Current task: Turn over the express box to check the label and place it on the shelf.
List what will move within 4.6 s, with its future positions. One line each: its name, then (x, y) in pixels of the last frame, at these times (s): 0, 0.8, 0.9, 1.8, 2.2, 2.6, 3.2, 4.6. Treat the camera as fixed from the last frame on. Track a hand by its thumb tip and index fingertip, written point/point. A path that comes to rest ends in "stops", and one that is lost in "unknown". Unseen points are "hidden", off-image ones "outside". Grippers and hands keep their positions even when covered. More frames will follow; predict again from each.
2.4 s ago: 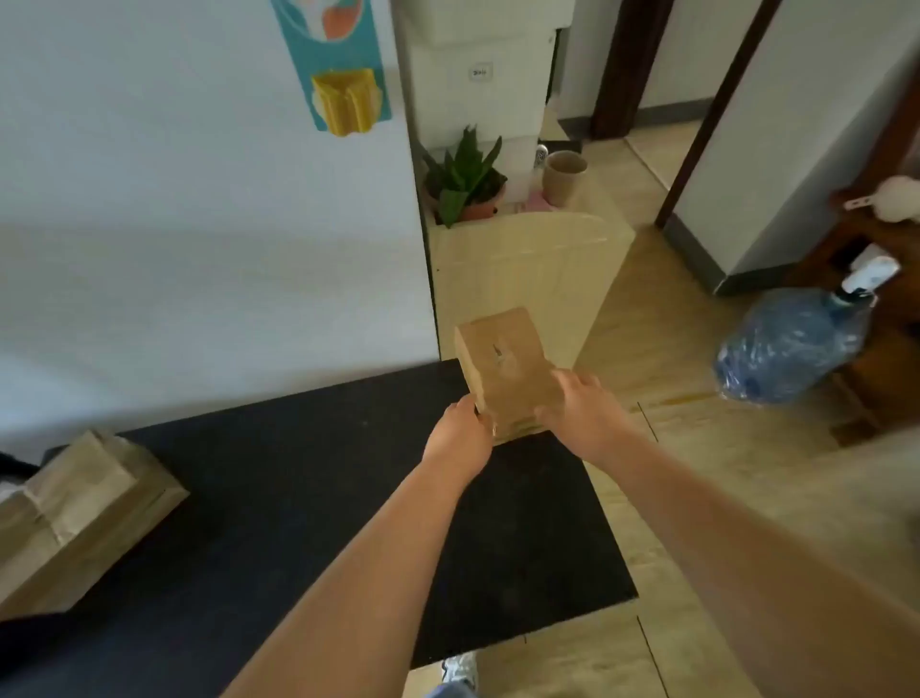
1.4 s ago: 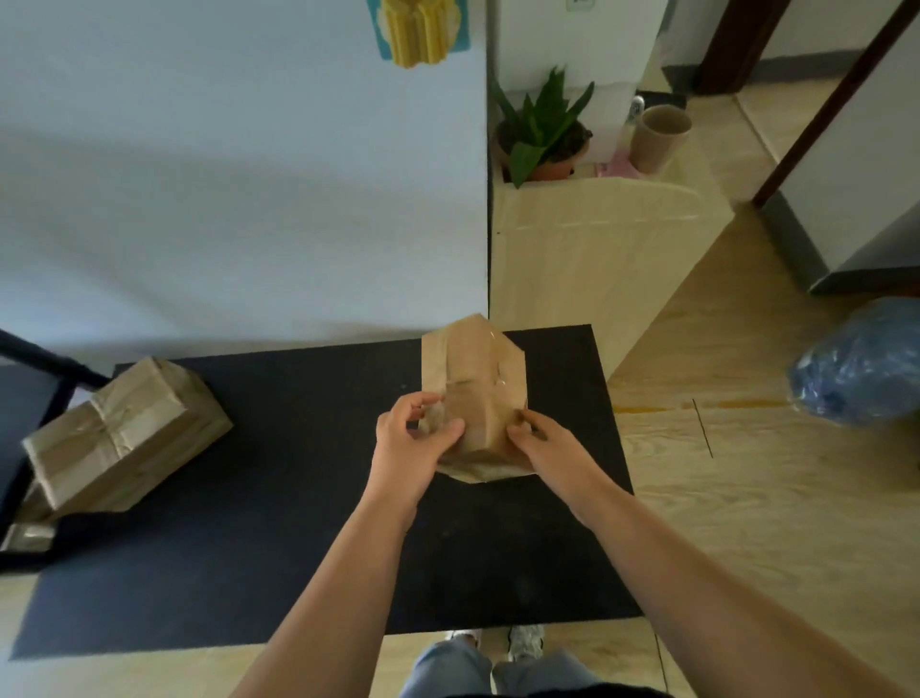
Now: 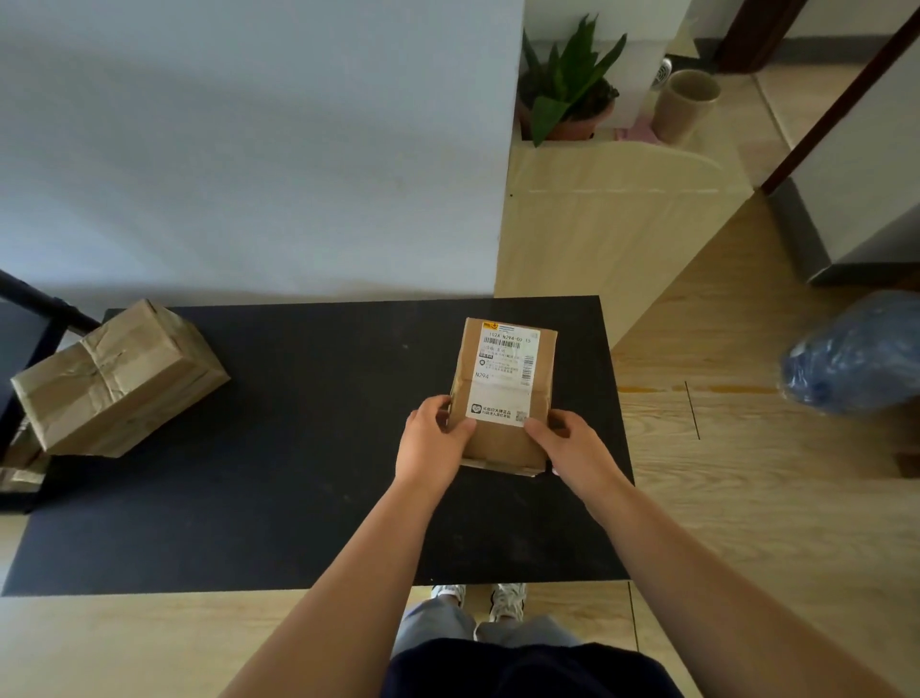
cardboard express box with N294 label: (502, 394) (501, 315) (505, 294) (524, 278) (519, 298) (500, 322) (318, 397) outside
left hand: (473, 414)/(448, 392) (470, 311)/(431, 311) (476, 297)/(433, 281) (459, 266)/(439, 253) (455, 272)/(455, 282) (452, 339)/(447, 325) (143, 513)/(171, 474) outside
right hand: (525, 417)/(545, 408) (536, 354)/(544, 333) (562, 305)/(554, 294) (611, 296)/(591, 254) (594, 296)/(565, 302) (593, 348)/(557, 315) (255, 542)/(286, 430) outside

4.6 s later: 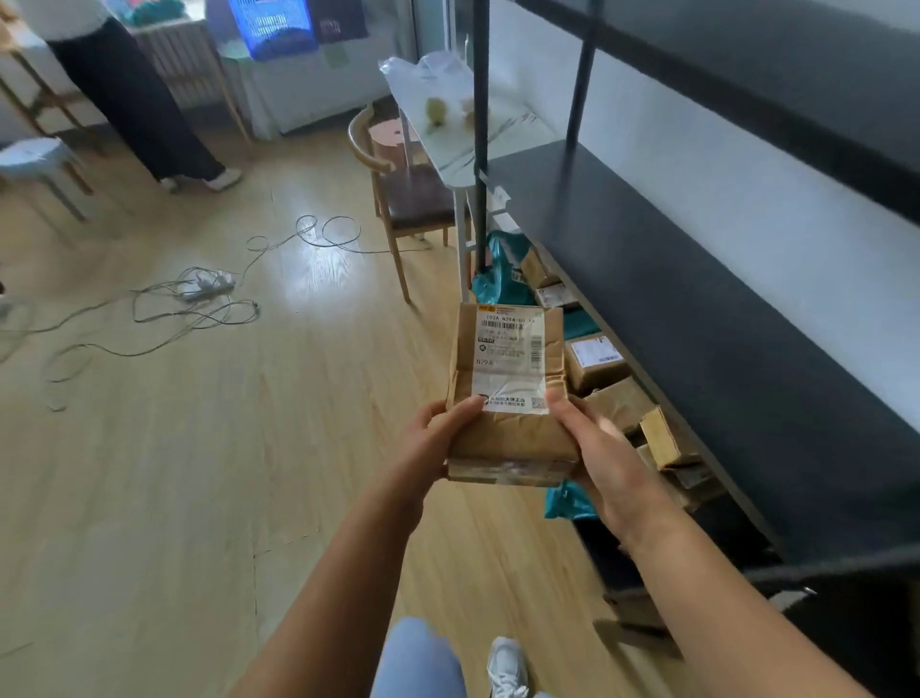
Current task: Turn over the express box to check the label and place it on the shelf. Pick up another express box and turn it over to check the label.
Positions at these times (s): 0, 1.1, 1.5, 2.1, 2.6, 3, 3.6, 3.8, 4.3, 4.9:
cardboard express box with N294 label: (510, 391) (495, 223) (515, 198) (559, 175) (566, 180) (558, 179) (558, 179) hidden hidden hidden
left hand: (482, 397)/(475, 403) (457, 161)/(453, 194) (469, 146)/(467, 165) (510, 122)/(512, 138) (504, 138)/(505, 148) (500, 195)/(516, 199) (538, 360)/(581, 371) (566, 445)/(606, 462) (836, 686)/outside outside
right hand: (549, 392)/(542, 392) (482, 181)/(504, 203) (495, 143)/(511, 177) (523, 132)/(538, 150) (532, 150)/(557, 168) (512, 217)/(532, 224) (517, 430)/(538, 448) (541, 539)/(570, 575) outside outside

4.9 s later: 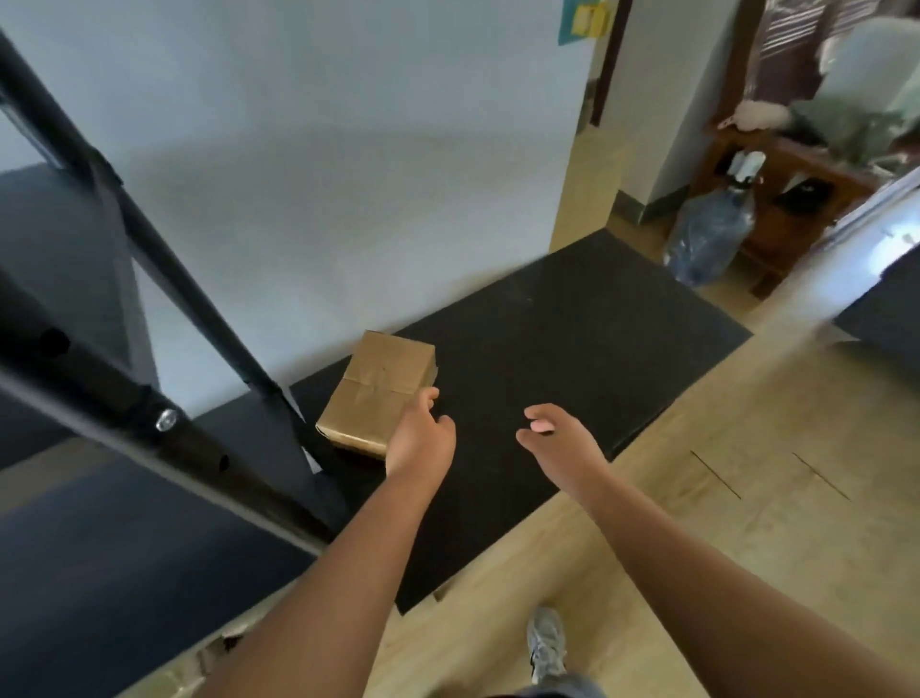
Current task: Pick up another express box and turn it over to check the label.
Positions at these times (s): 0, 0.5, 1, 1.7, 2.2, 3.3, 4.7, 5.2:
cardboard express box with G155 label: (378, 393) (389, 393) (421, 401) (424, 387) (454, 375) (474, 371) (456, 197) (465, 184)
left hand: (441, 412)/(429, 380) (354, 399)/(325, 377) (396, 408)/(380, 418) (424, 383)/(411, 368) (447, 395)/(425, 385) (471, 393)/(438, 387) (451, 214)/(376, 169) (464, 192)/(390, 154)
right hand: (523, 428)/(530, 407) (439, 401)/(441, 378) (447, 389)/(450, 368) (463, 385)/(455, 372) (491, 352)/(481, 345) (508, 359)/(512, 354) (542, 187)/(491, 143) (560, 170)/(500, 134)

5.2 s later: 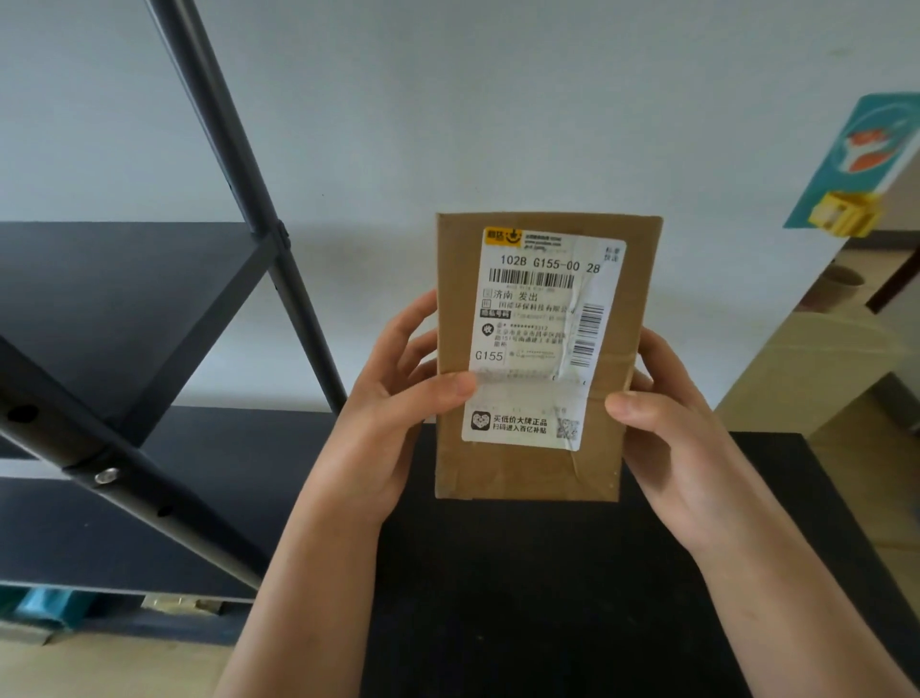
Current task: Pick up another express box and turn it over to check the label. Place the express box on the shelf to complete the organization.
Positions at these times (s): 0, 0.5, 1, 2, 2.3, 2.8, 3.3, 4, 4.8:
cardboard express box with G155 label: (540, 355) (552, 373) (504, 501) hidden outside outside outside outside outside
left hand: (471, 390)/(454, 310) (485, 390)/(475, 341) (473, 535)/(420, 454) unknown
right hand: (604, 413)/(586, 329) (615, 413)/(601, 352) (560, 531)/(544, 453) unknown

